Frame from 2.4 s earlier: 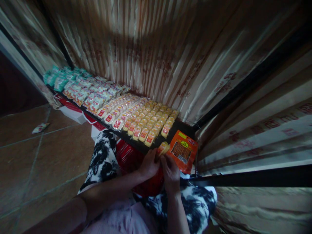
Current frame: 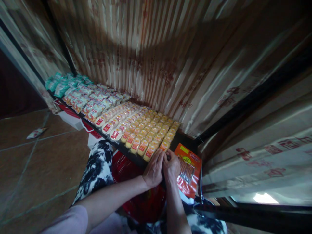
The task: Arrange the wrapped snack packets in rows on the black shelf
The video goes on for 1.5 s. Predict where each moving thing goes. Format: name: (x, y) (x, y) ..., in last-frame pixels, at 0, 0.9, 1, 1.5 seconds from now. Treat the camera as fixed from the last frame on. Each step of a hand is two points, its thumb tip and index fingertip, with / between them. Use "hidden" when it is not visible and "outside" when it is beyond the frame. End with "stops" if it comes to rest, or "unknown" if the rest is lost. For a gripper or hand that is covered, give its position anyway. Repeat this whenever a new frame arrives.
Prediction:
left hand: (162, 164)/(165, 152) (167, 168)/(171, 154) (168, 169)/(172, 155) (165, 167)/(168, 154)
right hand: (165, 153)/(166, 150) (170, 150)/(169, 146) (169, 150)/(169, 145) (176, 148)/(174, 143)

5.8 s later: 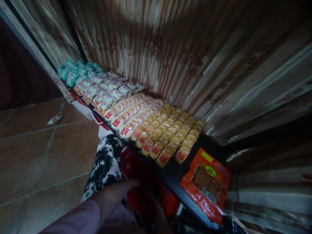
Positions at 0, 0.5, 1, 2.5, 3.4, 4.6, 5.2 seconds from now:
yellow snack packet with red label: hidden hidden hidden (159, 193) (159, 189) (170, 192) (173, 189)

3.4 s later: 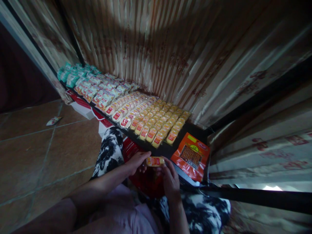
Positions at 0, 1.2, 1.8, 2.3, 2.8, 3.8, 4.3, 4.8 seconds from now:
yellow snack packet with red label: (156, 161) (164, 162) (166, 159) (168, 153) (170, 149) (172, 145) (171, 142) (171, 141)
left hand: (152, 151)/(150, 162) (158, 157)/(159, 155) (159, 159)/(163, 157) (161, 159)/(164, 157) (164, 157)/(167, 156) (167, 156)/(174, 155) (171, 153)/(175, 148) (168, 156)/(173, 150)
right hand: (164, 164)/(162, 158) (163, 169)/(163, 163) (165, 166)/(164, 161) (167, 161)/(166, 160) (167, 156)/(167, 156) (170, 152)/(169, 151) (173, 149)/(170, 150) (171, 147)/(171, 146)

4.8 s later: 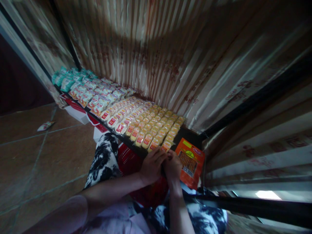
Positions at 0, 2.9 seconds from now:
left hand: (163, 163)/(168, 156) (161, 158)/(166, 150)
right hand: (166, 153)/(166, 152) (175, 137)/(171, 131)

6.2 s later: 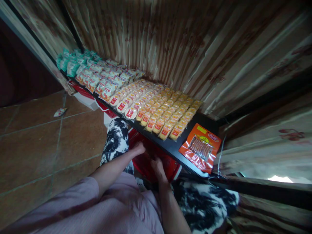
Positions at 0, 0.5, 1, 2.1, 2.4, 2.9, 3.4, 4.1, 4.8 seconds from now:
yellow snack packet with red label: hidden (149, 156) (152, 158) (165, 155) (167, 155) (169, 155) (166, 152) (165, 152) (171, 153)
left hand: (148, 149)/(147, 148) (148, 149)/(147, 149) (154, 147)/(152, 149) (163, 146)/(163, 147) (164, 147)/(165, 147) (164, 150)/(166, 147) (162, 148)/(164, 145) (165, 147)/(164, 145) (166, 151)/(169, 149)

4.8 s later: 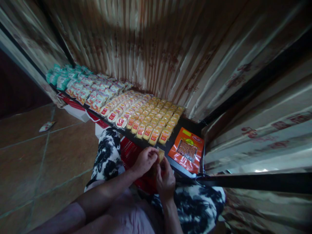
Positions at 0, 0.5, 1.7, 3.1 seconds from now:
yellow snack packet with red label: (160, 157) (163, 156) (165, 141) (166, 134)
left hand: (156, 156)/(158, 153) (154, 159)/(156, 155) (156, 151)/(161, 146) (159, 147)/(162, 140)

